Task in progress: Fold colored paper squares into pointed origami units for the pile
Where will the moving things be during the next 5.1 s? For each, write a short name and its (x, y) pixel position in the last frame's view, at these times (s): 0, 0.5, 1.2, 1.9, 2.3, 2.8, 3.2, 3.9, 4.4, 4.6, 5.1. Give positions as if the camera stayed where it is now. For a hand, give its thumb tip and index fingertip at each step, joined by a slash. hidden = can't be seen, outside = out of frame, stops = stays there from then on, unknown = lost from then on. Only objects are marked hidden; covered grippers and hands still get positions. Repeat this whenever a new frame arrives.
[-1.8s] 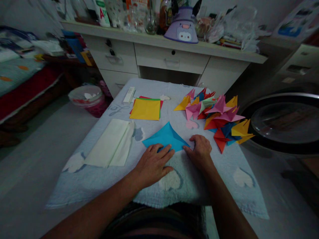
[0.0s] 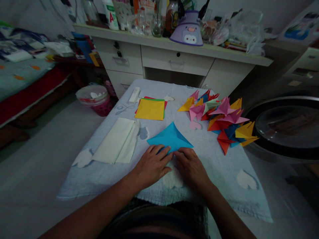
blue origami paper: (171, 138) (170, 141) (170, 140) (170, 140) (170, 141) (170, 140) (169, 143) (171, 142) (171, 135) (171, 134) (172, 129)
left hand: (170, 169)/(173, 155) (161, 174)/(164, 160) (163, 170)/(164, 159) (161, 170)/(164, 159) (159, 168)/(163, 158) (151, 151)/(156, 146) (156, 136)/(162, 133) (166, 133)/(163, 118) (162, 135)/(163, 131) (162, 132)/(160, 132) (159, 127)/(158, 129)
right hand: (178, 160)/(172, 153) (170, 169)/(167, 155) (171, 170)/(168, 155) (188, 162)/(187, 150) (182, 153)/(179, 148) (179, 154)/(172, 151) (189, 150)/(183, 149) (184, 131)/(185, 129) (185, 130)/(188, 128) (186, 129)/(188, 129) (189, 127)/(188, 125)

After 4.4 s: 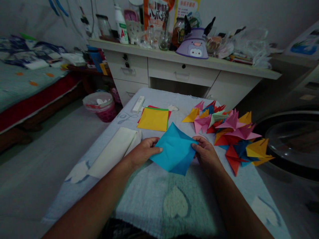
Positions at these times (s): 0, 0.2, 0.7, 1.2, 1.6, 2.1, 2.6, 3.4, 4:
blue origami paper: (174, 149) (174, 148) (176, 142) (180, 136) (183, 139) (187, 153) (179, 156) (168, 157) (171, 158)
left hand: (165, 150)/(166, 145) (165, 146)/(163, 145) (162, 140)/(160, 142) (167, 143)/(165, 143) (163, 140)/(160, 134) (167, 144)/(168, 137) (167, 147)/(166, 131) (159, 148)/(163, 141) (165, 177)/(168, 158)
right hand: (190, 144)/(193, 142) (191, 144)/(192, 142) (194, 141)/(193, 139) (189, 146)/(186, 134) (191, 143)/(189, 141) (193, 148)/(191, 142) (187, 154)/(186, 149) (180, 167)/(168, 157) (182, 163)/(176, 159)

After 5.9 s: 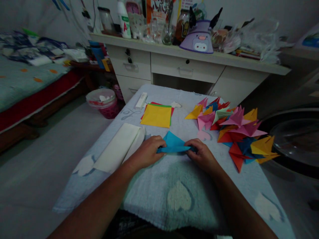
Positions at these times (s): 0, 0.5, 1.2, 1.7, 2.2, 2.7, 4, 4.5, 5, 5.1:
left hand: (163, 153)/(165, 151) (160, 153)/(166, 151) (158, 146)/(161, 144) (169, 153)/(172, 153) (171, 158)/(173, 157) (169, 165)/(171, 154) (175, 167)/(172, 156) (174, 167)/(172, 155) (159, 155)/(162, 142) (158, 150)/(161, 147)
right hand: (187, 150)/(184, 147) (189, 158)/(185, 156) (186, 148)/(188, 148) (187, 151)/(181, 150) (184, 150)/(180, 149) (178, 149)/(181, 149) (187, 149)/(198, 132) (197, 152)/(198, 134) (189, 152)/(190, 151) (192, 150)/(192, 150)

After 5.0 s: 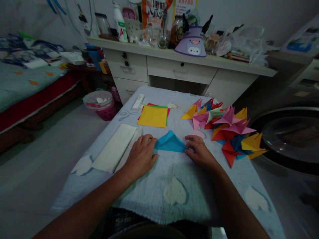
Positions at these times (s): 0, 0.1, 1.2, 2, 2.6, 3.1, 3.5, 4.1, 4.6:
left hand: (156, 153)/(158, 141) (155, 149)/(157, 146) (160, 141)/(163, 136) (161, 142)/(164, 138) (161, 140)/(164, 135) (162, 139)/(165, 138) (164, 141)/(166, 141) (170, 145)/(173, 145) (172, 147)/(175, 147)
right hand: (185, 151)/(185, 149) (187, 148)/(187, 148) (184, 144)/(179, 141) (185, 144)/(185, 135) (188, 145)/(185, 137) (187, 141)/(184, 140) (185, 143)/(181, 142) (185, 147)/(179, 145) (181, 149)/(175, 147)

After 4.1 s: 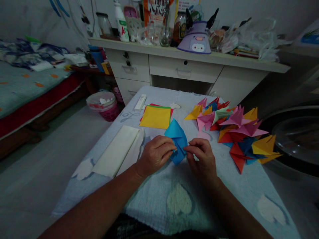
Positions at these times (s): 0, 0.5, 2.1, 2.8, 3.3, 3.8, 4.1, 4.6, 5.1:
blue origami paper: (177, 141) (176, 140) (184, 145) (181, 143) (177, 147) (178, 148) (176, 150) (179, 146) (177, 146)
left hand: (174, 149)/(177, 149) (176, 151)/(180, 151) (183, 162)/(183, 163) (175, 153)/(180, 156) (172, 146)/(172, 145) (174, 146)/(172, 144) (174, 146)/(173, 145) (178, 150)/(174, 136) (173, 143)/(172, 137)
right hand: (190, 151)/(184, 149) (186, 154)/(179, 151) (186, 148)/(191, 150) (193, 146)/(190, 144) (183, 159)/(180, 136) (180, 156)/(178, 145) (179, 152)/(181, 150) (182, 149)/(187, 148) (185, 147)/(187, 145)

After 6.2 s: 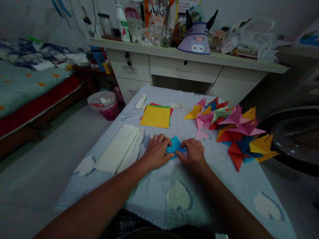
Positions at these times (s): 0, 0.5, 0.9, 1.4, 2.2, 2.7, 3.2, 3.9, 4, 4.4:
left hand: (173, 155)/(171, 146) (170, 156)/(171, 147) (171, 156)/(170, 146) (168, 150)/(168, 144) (171, 151)/(166, 143) (171, 152)/(166, 143) (171, 152)/(166, 143) (172, 151)/(166, 142) (171, 152)/(166, 142) (171, 150)/(172, 141)
right hand: (177, 152)/(181, 147) (184, 149)/(187, 143) (180, 149)/(176, 147) (176, 153)/(170, 151) (172, 155)/(175, 147) (178, 151)/(181, 137) (177, 150)/(182, 134) (178, 150)/(181, 137) (178, 150)/(181, 138) (183, 147)/(181, 145)

